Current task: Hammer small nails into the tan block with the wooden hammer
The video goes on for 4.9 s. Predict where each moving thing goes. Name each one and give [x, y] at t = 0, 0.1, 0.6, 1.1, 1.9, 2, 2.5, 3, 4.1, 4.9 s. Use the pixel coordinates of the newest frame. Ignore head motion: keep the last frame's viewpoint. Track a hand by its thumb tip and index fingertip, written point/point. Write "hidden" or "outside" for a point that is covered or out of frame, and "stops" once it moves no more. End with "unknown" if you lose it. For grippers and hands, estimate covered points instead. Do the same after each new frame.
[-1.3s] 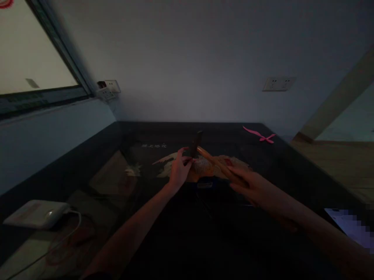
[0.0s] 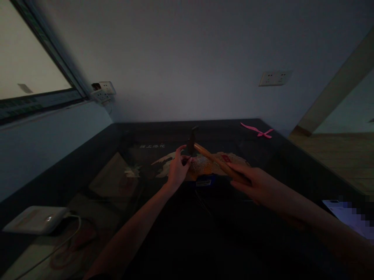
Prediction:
left hand: [191, 159]/[186, 147] [191, 159]/[186, 147] [191, 160]/[186, 147] [191, 160]/[187, 148] [192, 159]/[188, 149] [191, 159]/[188, 149] [192, 160]/[187, 148] [192, 160]/[187, 148] [192, 160]/[191, 158] [191, 160]/[192, 160]

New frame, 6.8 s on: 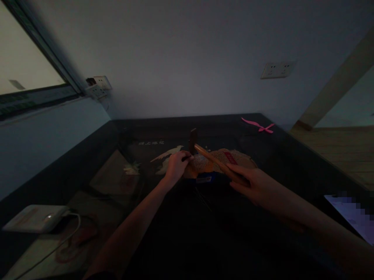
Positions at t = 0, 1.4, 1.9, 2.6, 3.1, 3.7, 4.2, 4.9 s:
wooden-handled hammer: [217, 162] [238, 162] [240, 162] [238, 163] [237, 164] [236, 165] [236, 166] [228, 158]
small metal nail: hidden [200, 194] [199, 195] [197, 196] [199, 194] [195, 154] stops
left hand: [191, 158]/[193, 158] [188, 151]/[189, 145] [194, 202]/[196, 199] [196, 198]/[196, 198] [195, 198]/[194, 197] [194, 151]/[193, 150] [195, 155]/[195, 153] [194, 156]/[194, 155]
right hand: [230, 183]/[217, 168] [242, 180]/[235, 167] [245, 182]/[237, 169] [243, 183]/[235, 169] [242, 183]/[234, 169] [241, 183]/[234, 170] [241, 184]/[234, 170] [236, 183]/[223, 166]

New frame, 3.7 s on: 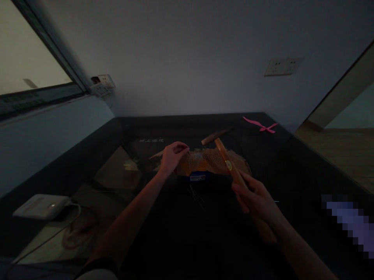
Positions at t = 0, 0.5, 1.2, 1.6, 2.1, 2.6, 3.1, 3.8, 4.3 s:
wooden-handled hammer: [228, 165] [228, 165] [217, 157] [217, 156] [214, 161] [214, 162] [217, 159] [215, 163] [218, 162]
right hand: [231, 183]/[227, 169] [231, 183]/[227, 170] [222, 182]/[213, 165] [222, 181]/[214, 161] [222, 183]/[212, 168] [222, 183]/[213, 170] [223, 181]/[216, 165] [224, 183]/[214, 174] [225, 185]/[219, 167]

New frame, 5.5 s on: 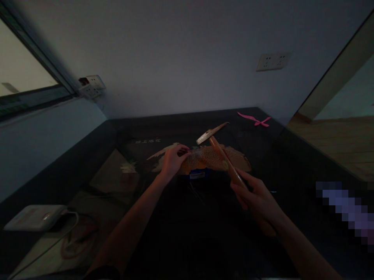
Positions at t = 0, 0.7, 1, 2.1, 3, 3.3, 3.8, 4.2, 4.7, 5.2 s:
wooden-handled hammer: [226, 161] [228, 160] [228, 160] [226, 161] [223, 163] [226, 153] [219, 155] [217, 154] [217, 158] [220, 157]
small metal nail: [192, 188] [193, 188] [193, 188] [187, 155] [192, 152] stops
left hand: [190, 154]/[190, 151] [192, 199]/[197, 197] [189, 195]/[191, 194] [185, 157]/[184, 155] [192, 152]/[191, 151] stops
right hand: [230, 183]/[226, 167] [233, 182]/[229, 167] [234, 182]/[230, 166] [231, 183]/[227, 168] [229, 183]/[224, 169] [233, 177]/[226, 156] [228, 179]/[215, 160] [228, 178]/[215, 157] [229, 179]/[216, 160] [231, 178]/[217, 160]

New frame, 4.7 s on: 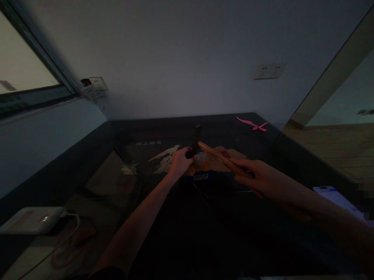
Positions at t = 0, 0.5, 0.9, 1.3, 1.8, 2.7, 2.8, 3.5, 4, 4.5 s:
wooden-handled hammer: [223, 159] [226, 157] [225, 156] [225, 159] [228, 161] [237, 164] stops
small metal nail: hidden hidden hidden hidden hidden hidden hidden hidden [216, 196] [208, 173]
left hand: [195, 156]/[194, 154] [195, 156]/[195, 154] [195, 156]/[195, 153] [195, 156]/[194, 153] [195, 156]/[195, 154] [209, 202]/[213, 202] [204, 202]/[208, 201] [204, 198]/[205, 198] [208, 195]/[212, 195] [203, 173]/[203, 170]
right hand: [235, 178]/[222, 161] [237, 177]/[223, 161] [237, 177]/[223, 162] [236, 179]/[223, 164] [237, 183]/[228, 166] [244, 183]/[237, 169] [244, 184]/[236, 169] stops

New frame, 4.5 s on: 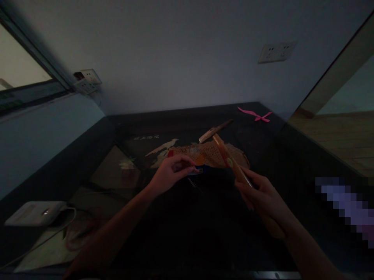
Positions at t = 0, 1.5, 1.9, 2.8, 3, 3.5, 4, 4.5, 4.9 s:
wooden-handled hammer: [229, 160] [225, 147] [220, 149] [218, 150] [215, 156] [218, 153] [218, 152] [216, 158] [216, 158]
small metal nail: [198, 170] [191, 148] [191, 147] [191, 148] [190, 150] [191, 149] [191, 147] [191, 151] [191, 151]
left hand: [193, 169]/[194, 166] [191, 150]/[192, 147] [191, 150]/[191, 144] stops
right hand: [234, 181]/[229, 166] [232, 172]/[226, 150] [227, 172]/[216, 153] [227, 174]/[214, 155] [226, 175]/[213, 158] [228, 175]/[217, 154] [227, 176]/[216, 156] [226, 178]/[216, 162] [226, 180]/[216, 164]

